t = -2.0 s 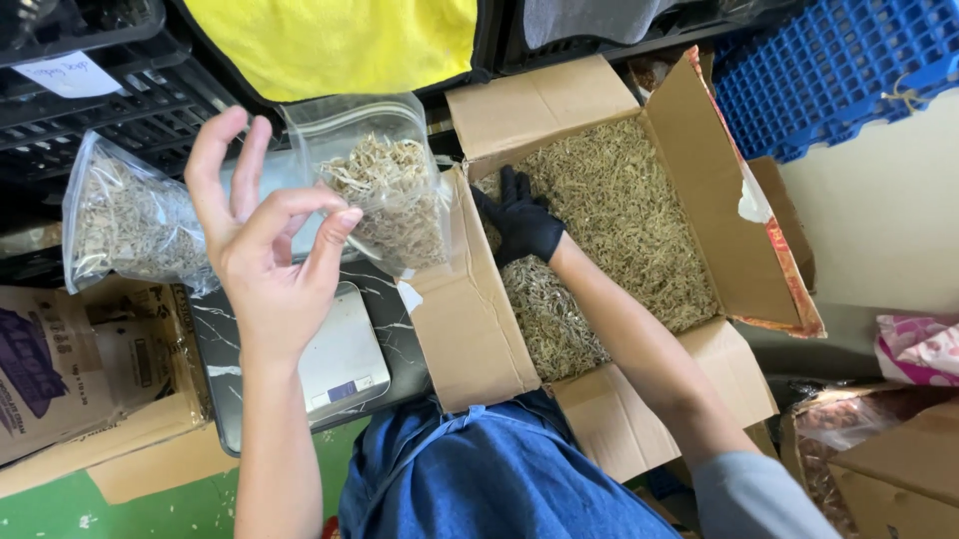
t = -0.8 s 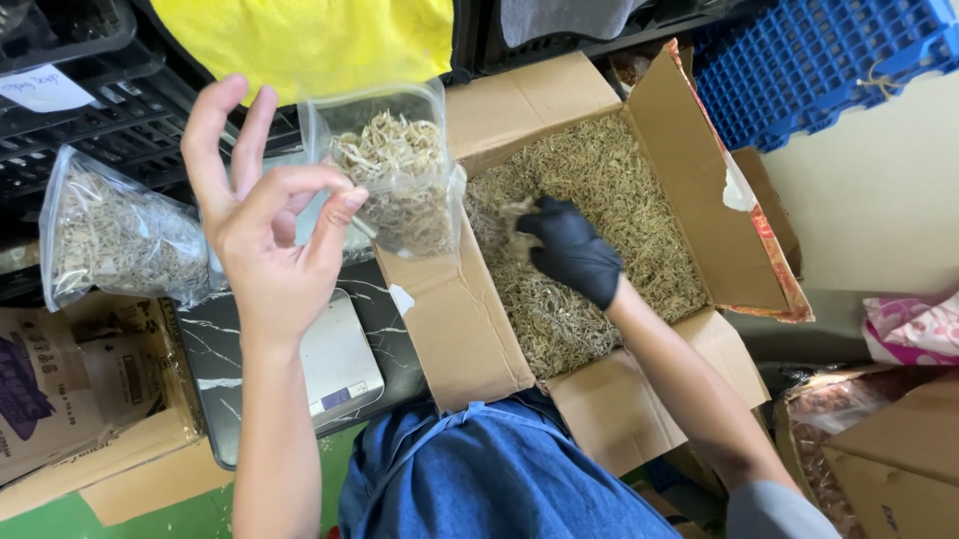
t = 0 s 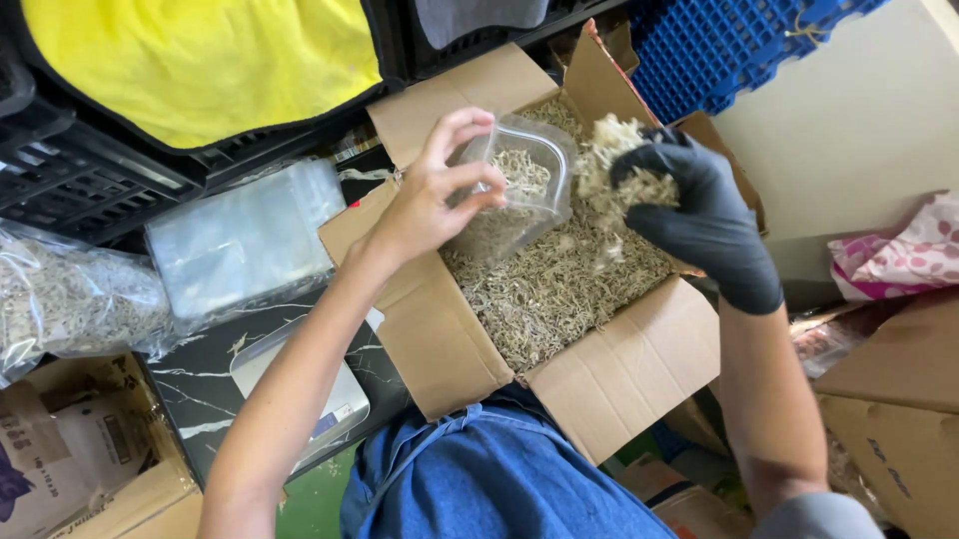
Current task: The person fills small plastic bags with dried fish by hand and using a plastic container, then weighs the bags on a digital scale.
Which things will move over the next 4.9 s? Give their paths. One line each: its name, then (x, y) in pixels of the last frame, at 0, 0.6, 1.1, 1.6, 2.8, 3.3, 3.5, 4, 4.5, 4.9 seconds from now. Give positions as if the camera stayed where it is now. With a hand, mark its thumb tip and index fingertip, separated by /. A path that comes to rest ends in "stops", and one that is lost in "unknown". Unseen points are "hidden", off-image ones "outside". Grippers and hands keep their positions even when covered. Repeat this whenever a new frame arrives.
clear zip bag of dried fish: (514, 192) (531, 206) (507, 224) (469, 208) (227, 381) (209, 398) stops
handful of dried fish: (617, 168) (565, 173) hidden hidden hidden hidden hidden hidden hidden hidden
left hand: (511, 199)/(504, 188) (530, 217)/(525, 216) (521, 236)/(507, 234) (458, 210)/(460, 215) (233, 441)/(194, 446) (152, 478)/(143, 469) (147, 478)/(140, 468) (127, 498)/(126, 487) (357, 385)/(355, 367) (478, 333)/(487, 323)
right hand: (604, 216)/(613, 165) (607, 192)/(611, 121) (525, 213)/(517, 201) (551, 167)/(493, 151) (263, 280)/(249, 270) (255, 278)/(241, 275) (207, 321)/(190, 305) (112, 396)/(115, 391) (414, 254)/(407, 223) (518, 283)/(514, 263)

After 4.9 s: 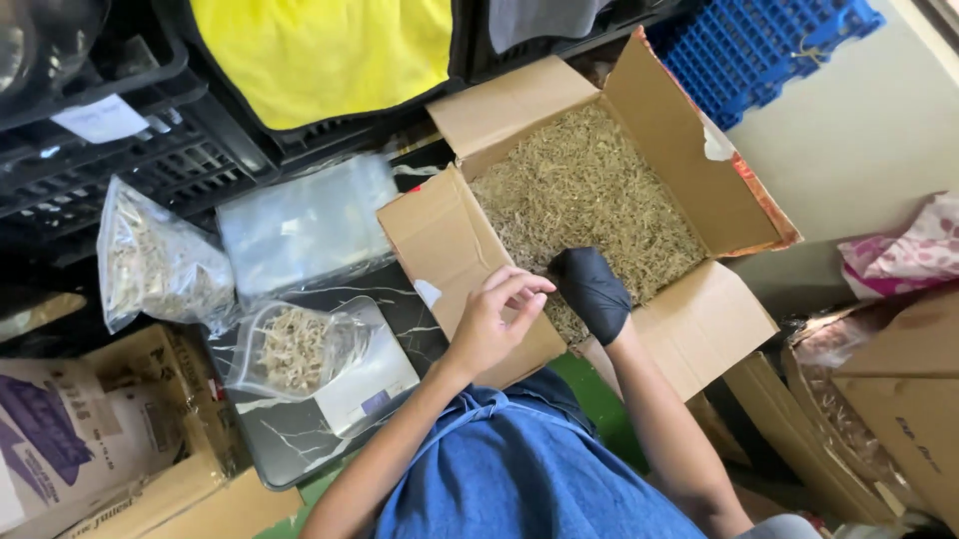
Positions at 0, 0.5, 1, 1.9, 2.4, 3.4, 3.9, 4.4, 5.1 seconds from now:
left hand: (546, 296)/(554, 287) (512, 284)/(526, 275) (471, 286)/(483, 266) (175, 444)/(194, 399) (415, 414)/(424, 415) (529, 310)/(532, 306) (388, 425)/(389, 420) (347, 417)/(351, 414) (316, 407)/(322, 406)
right hand: (559, 272)/(552, 255) (553, 269)/(545, 261) (549, 239)/(542, 215) (280, 368)/(249, 367) (283, 335)/(270, 329) (433, 265)/(417, 258) (444, 291)/(424, 289) (495, 211)/(496, 204) (459, 354)/(459, 348)

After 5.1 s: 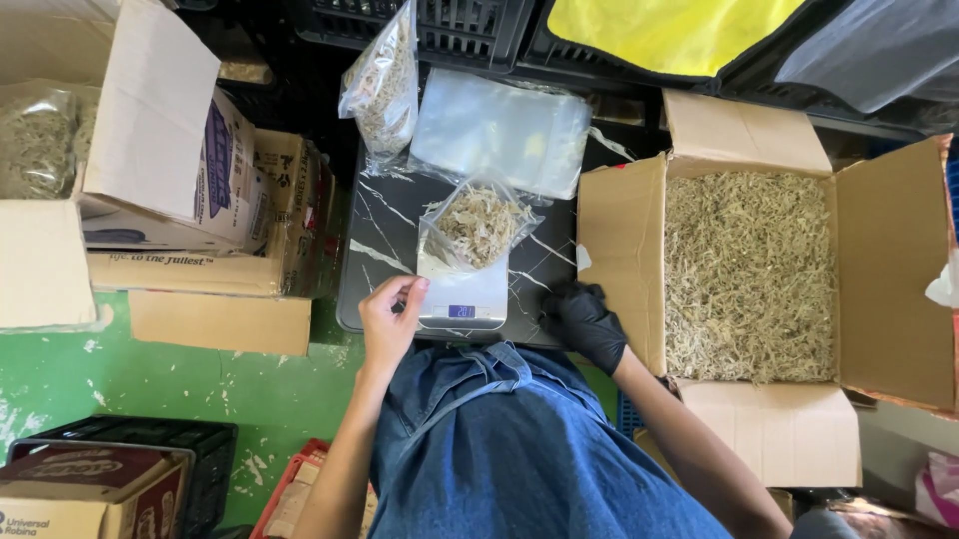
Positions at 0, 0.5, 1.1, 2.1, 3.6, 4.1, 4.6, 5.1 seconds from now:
clear zip bag of dried fish: (475, 226) (475, 226) (470, 229) (471, 232) (514, 317) (511, 293) (516, 258) (526, 291)
left hand: (423, 280)/(428, 283) (420, 264)/(427, 267) (463, 292)/(419, 220) (469, 298)/(436, 206) (517, 294)/(505, 253) (539, 289)/(510, 267) (531, 272)/(505, 219) (554, 279)/(523, 237)
right hand: (543, 316)/(545, 311) (622, 255)/(622, 252) (519, 215)/(525, 191) (514, 170)/(491, 152) (519, 278)/(533, 265) (550, 316)/(522, 275) (691, 148)/(662, 83) (574, 270)/(528, 221)

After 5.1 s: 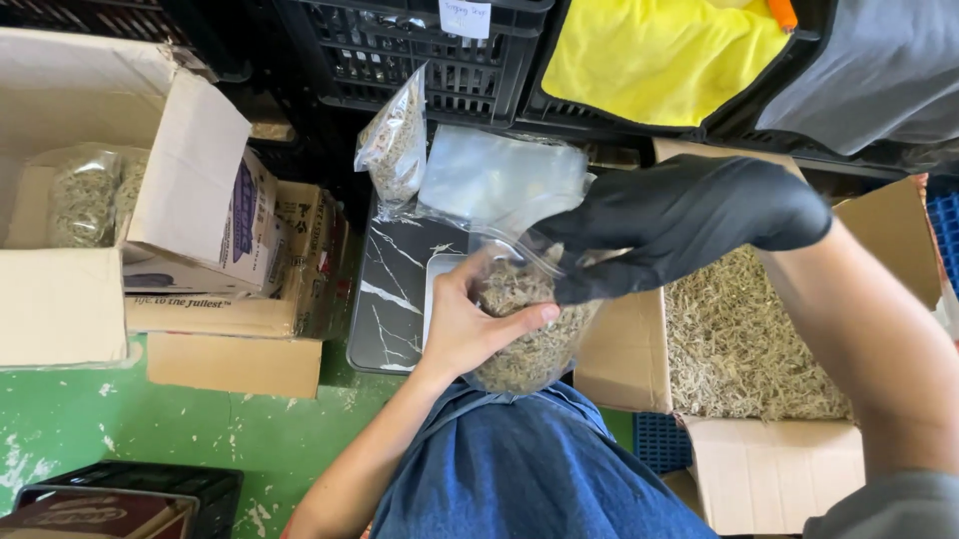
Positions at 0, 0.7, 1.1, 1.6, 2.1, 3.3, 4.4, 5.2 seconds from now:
clear zip bag of dried fish: (527, 317) (534, 314) (540, 282) (522, 286) (522, 288) (489, 281) (399, 247) (419, 274)
left hand: (556, 309)/(526, 271) (543, 299)/(528, 273) (514, 247)/(511, 215) (459, 206)/(468, 217) (522, 244)/(509, 254) (406, 284)/(419, 300) (359, 229)/(358, 243) (404, 243)/(406, 249)
right hand: (573, 299)/(530, 256) (603, 211)/(592, 147) (579, 196)/(575, 201) (581, 203)/(582, 207) (514, 250)/(527, 229) (508, 216)/(514, 218) (396, 220)/(397, 203) (403, 233)/(411, 235)

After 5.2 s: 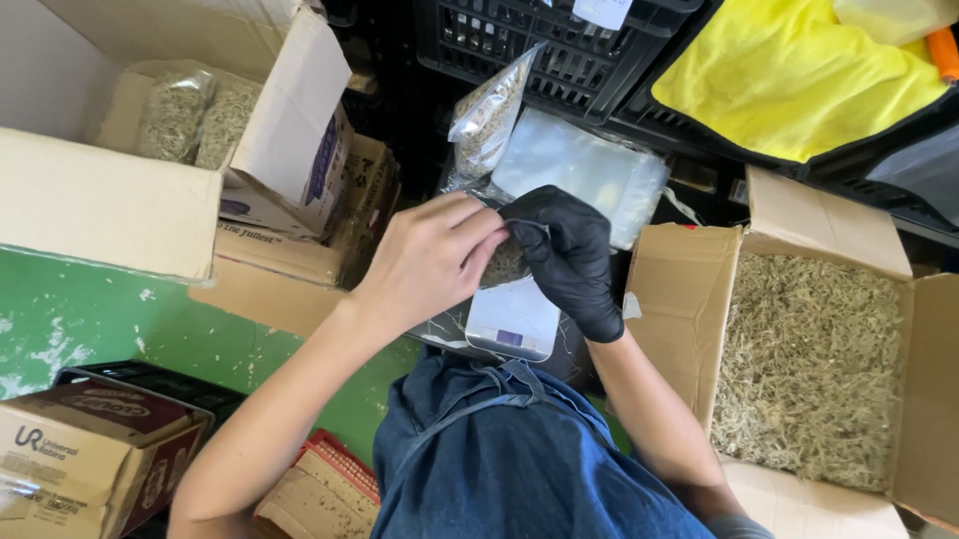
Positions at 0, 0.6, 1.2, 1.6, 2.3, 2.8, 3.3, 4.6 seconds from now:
clear zip bag of dried fish: (505, 262) (476, 209) (465, 186) (469, 198) (415, 168) (403, 186) (461, 219) (472, 199)
left hand: (499, 229)/(497, 234) (411, 215)/(406, 225) (401, 174)/(403, 178) (434, 177)/(405, 125) (398, 160)/(363, 156) (403, 194)/(349, 193) (484, 244)/(424, 222) (625, 257)/(622, 256)
right hand: (499, 218)/(505, 222) (521, 127)/(519, 128) (500, 183)/(520, 121) (477, 233)/(487, 173) (494, 216)/(507, 204) (476, 248)/(478, 248) (501, 232)/(503, 226) (606, 273)/(622, 239)

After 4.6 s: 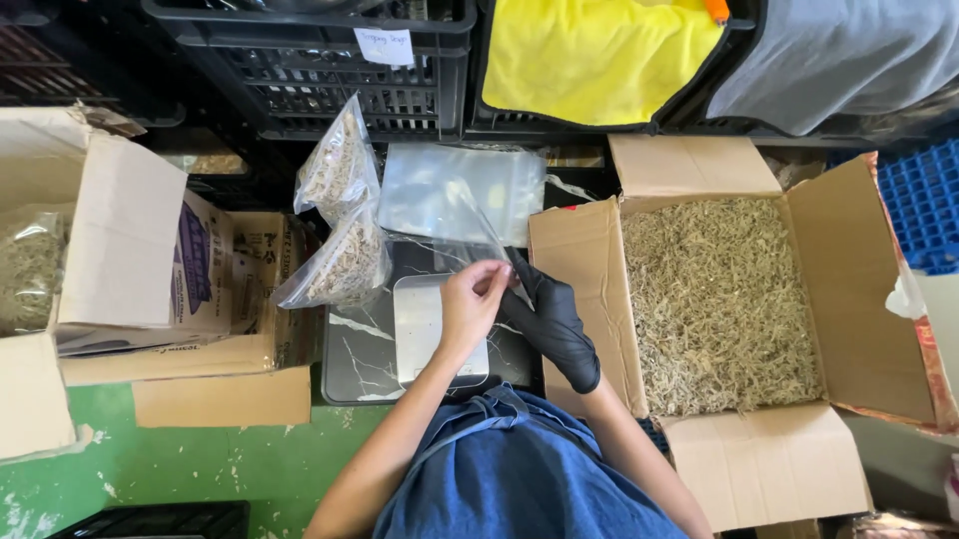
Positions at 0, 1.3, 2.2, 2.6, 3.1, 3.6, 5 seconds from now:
empty clear zip bag: (477, 232) (634, 219) (689, 332) (679, 348) (655, 314) (731, 298) (692, 161)
left hand: (511, 267)/(511, 266) (620, 298)/(623, 299) (672, 263)/(689, 243) (628, 259)/(619, 264) (557, 218)/(547, 233) (629, 227)/(632, 194) (685, 174)/(645, 75)
right hand: (497, 290)/(501, 253) (625, 293)/(603, 293) (692, 309)/(690, 275) (669, 347)/(656, 299) (667, 399)/(697, 367) (736, 368)/(772, 345) (658, 216)/(656, 220)

